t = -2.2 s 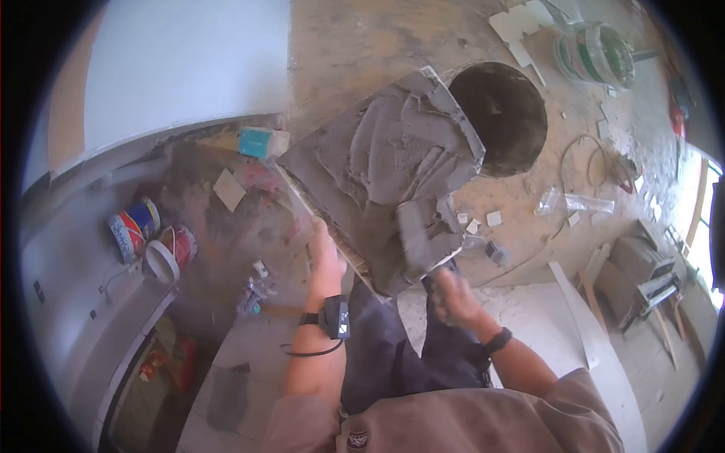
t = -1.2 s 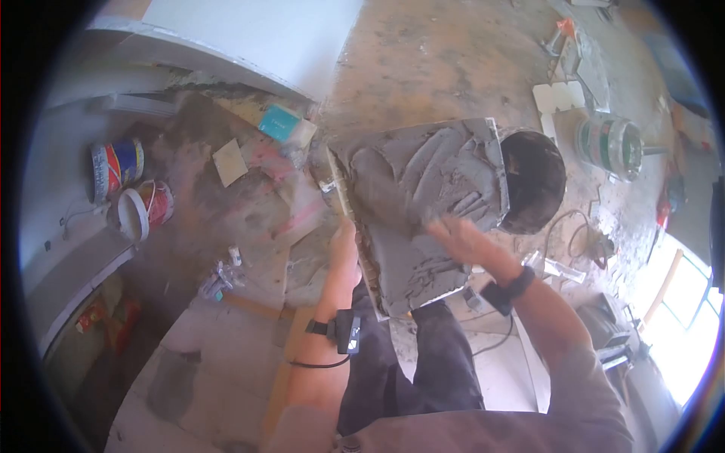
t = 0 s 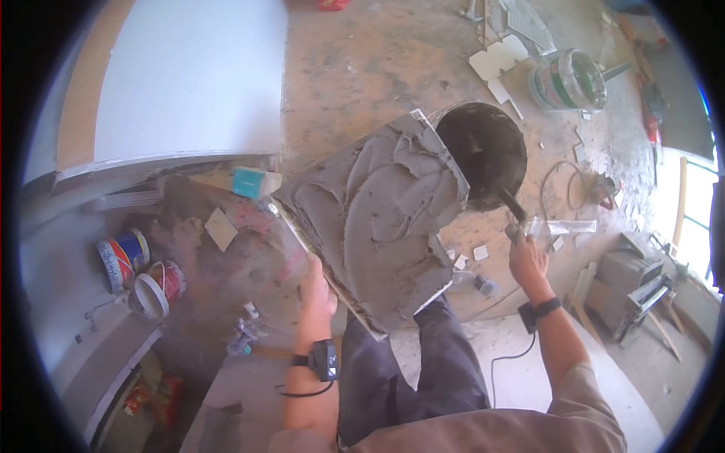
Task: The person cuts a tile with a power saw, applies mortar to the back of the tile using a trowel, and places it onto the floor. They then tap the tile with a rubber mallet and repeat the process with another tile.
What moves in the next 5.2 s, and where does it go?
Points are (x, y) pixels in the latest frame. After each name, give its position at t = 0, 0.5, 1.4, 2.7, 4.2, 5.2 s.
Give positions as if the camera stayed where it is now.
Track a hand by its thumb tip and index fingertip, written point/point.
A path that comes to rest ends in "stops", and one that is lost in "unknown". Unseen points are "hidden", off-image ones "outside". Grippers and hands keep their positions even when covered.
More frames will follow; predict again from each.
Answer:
white patterned tile with mortared back: (374, 221) (387, 236) (229, 355) (84, 143) (163, 31) (213, 46)
mortar trowel: (513, 208) (498, 231) hidden hidden hidden hidden
left hand: (309, 251)/(326, 249) (328, 266)/(342, 264) (207, 391)/(208, 381) (55, 137)/(60, 141) (130, 72)/(136, 75) (165, 61)/(171, 64)
right hand: (514, 245)/(518, 236) (489, 249)/(475, 254) (268, 270)/(296, 261) unknown

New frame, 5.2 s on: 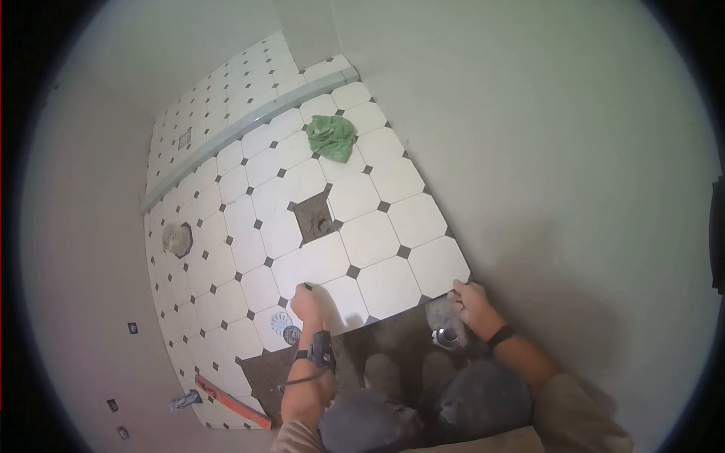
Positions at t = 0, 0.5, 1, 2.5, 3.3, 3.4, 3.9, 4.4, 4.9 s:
white patterned tile with mortared back: (379, 247) (385, 246) (385, 244) (382, 261) (389, 246) stops
rubber mallet with wooden handle: (443, 315) (443, 315) (443, 315) (448, 324) (409, 251) (398, 249) (389, 225) (406, 235) (395, 190)
left hand: (301, 285)/(314, 289) (309, 287)/(322, 289) (312, 284)/(324, 287) (307, 307)/(309, 303) (360, 303)/(342, 286) (364, 291)/(341, 266) (364, 289)/(338, 255) (372, 263)/(356, 225) (379, 243)/(367, 202)
right hand: (454, 281)/(454, 284) (458, 280)/(457, 282) (456, 277)/(456, 280) (466, 340)/(475, 339) (422, 282)/(427, 289) (417, 272)/(423, 282) (409, 243)/(415, 262) (417, 256)/(424, 269) (404, 211)/(409, 225)

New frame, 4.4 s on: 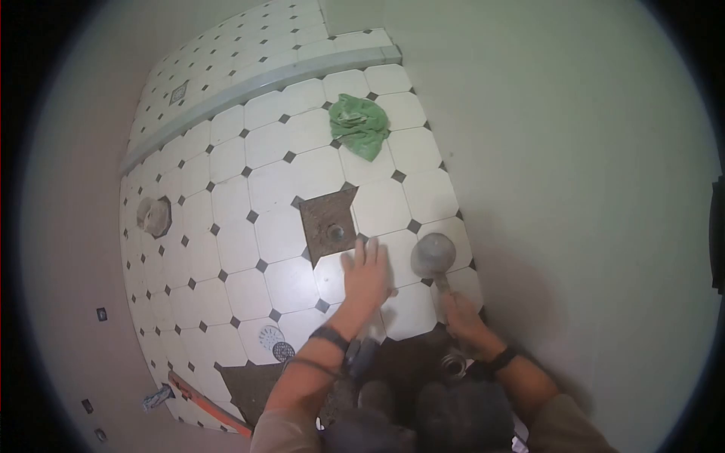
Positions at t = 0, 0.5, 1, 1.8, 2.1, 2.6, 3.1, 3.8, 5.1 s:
rubber mallet with wooden handle: (437, 270) (436, 220) (449, 226) (436, 214) (427, 212) (431, 215) (442, 221) (445, 231) (413, 240)
left hand: (391, 292)/(380, 244) (400, 268)/(395, 217) (402, 268)/(394, 218) (403, 263)/(393, 216) (402, 265)/(392, 216) (403, 263)/(392, 216) (403, 263)/(392, 216) (403, 265)/(393, 217) (388, 330)/(388, 288)
right hand: (445, 295)/(447, 306) (443, 244)/(442, 258) (450, 249)/(450, 260) (441, 237)/(440, 247) (436, 234)/(435, 249) (441, 236)/(439, 254) (448, 246)/(447, 261) (450, 258)/(445, 281) (426, 276)/(427, 283)

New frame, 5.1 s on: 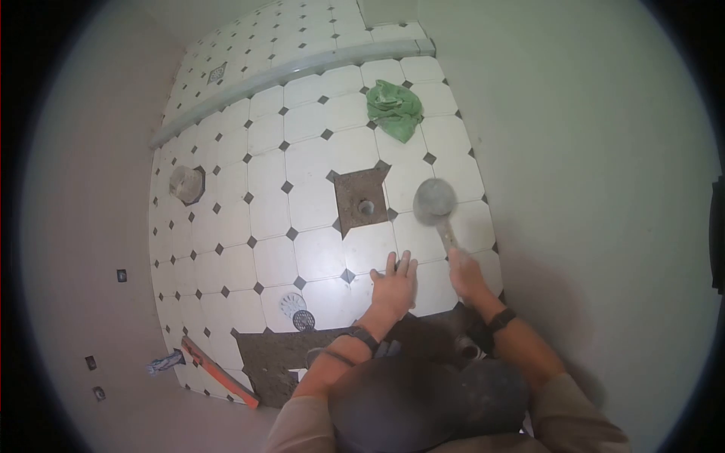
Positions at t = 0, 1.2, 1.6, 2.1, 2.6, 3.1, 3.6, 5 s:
rubber mallet with wooden handle: (441, 217) (430, 257) (429, 274) (441, 281) (467, 274) (458, 272) (430, 270) (451, 198)
left hand: (410, 304)/(413, 261) (398, 321)/(375, 279) (398, 320)/(375, 278) (399, 319)/(377, 278) (400, 319)/(377, 278) (356, 299)/(351, 262) (355, 299)/(351, 261) (412, 282)/(409, 236)
right hand: (451, 250)/(451, 259) (450, 287)/(450, 296) (447, 306)/(447, 310) (458, 315)/(458, 319) (473, 324)/(472, 318) (471, 307)/(468, 319) (448, 300)/(450, 309) (461, 238)/(457, 255)

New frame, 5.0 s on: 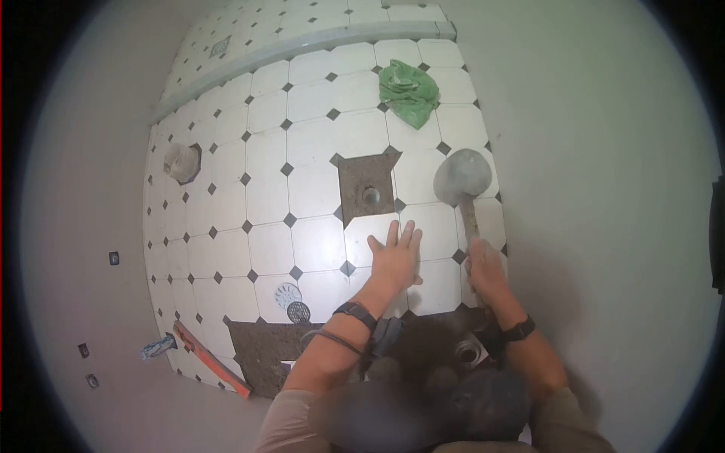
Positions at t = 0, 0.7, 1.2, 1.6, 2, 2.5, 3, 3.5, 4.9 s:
rubber mallet with wooden handle: (466, 195) (451, 201) (463, 200) (492, 202) (501, 213) (491, 205) (495, 201) (487, 207) (485, 214)
left hand: (416, 282)/(417, 231) (415, 279)/(419, 232) (424, 261)/(421, 211) (422, 253)/(422, 204) (426, 248)/(424, 199) (439, 212)/(440, 149) (442, 210)/(439, 153) (443, 210)/(439, 153) (435, 252)/(431, 201)
right hand: (473, 240)/(467, 257) (460, 239)/(460, 251) (470, 241)/(468, 252) (492, 250)/(485, 265) (493, 255)/(486, 268) (491, 252)/(488, 262) (492, 247)/(491, 254) (487, 255)/(488, 257) (484, 254)/(480, 266)

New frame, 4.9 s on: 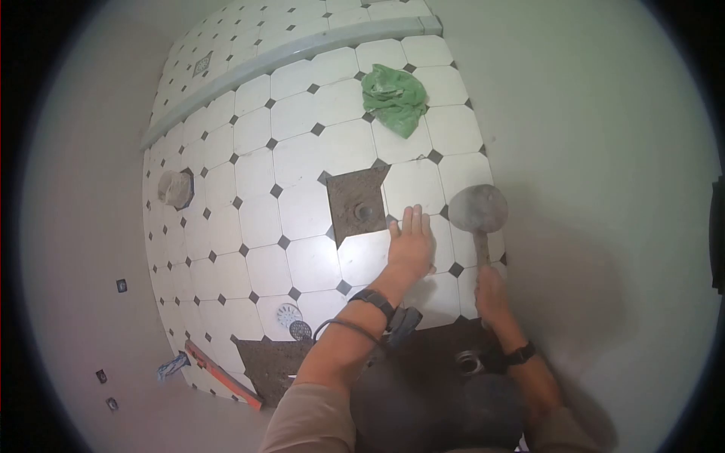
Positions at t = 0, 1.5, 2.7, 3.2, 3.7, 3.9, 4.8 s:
rubber mallet with wooden handle: (480, 228) (444, 271) (441, 306) (441, 306) (441, 306) (441, 306) (499, 353)
red carpenter's pencil: hidden hidden hidden (491, 339) (467, 390) (403, 368) (270, 320)
left hand: (430, 268)/(423, 216) (391, 336)/(367, 305) (354, 333)/(350, 306) (365, 338)/(360, 325) (418, 374)/(423, 357) (402, 366)/(405, 361) (391, 322)/(386, 285)
right hand: (480, 270)/(478, 279) (454, 308)/(456, 312) (474, 327)/(478, 318) (487, 333)/(493, 330) (466, 365)/(468, 359) (419, 355)/(428, 342) (499, 384)/(493, 391)

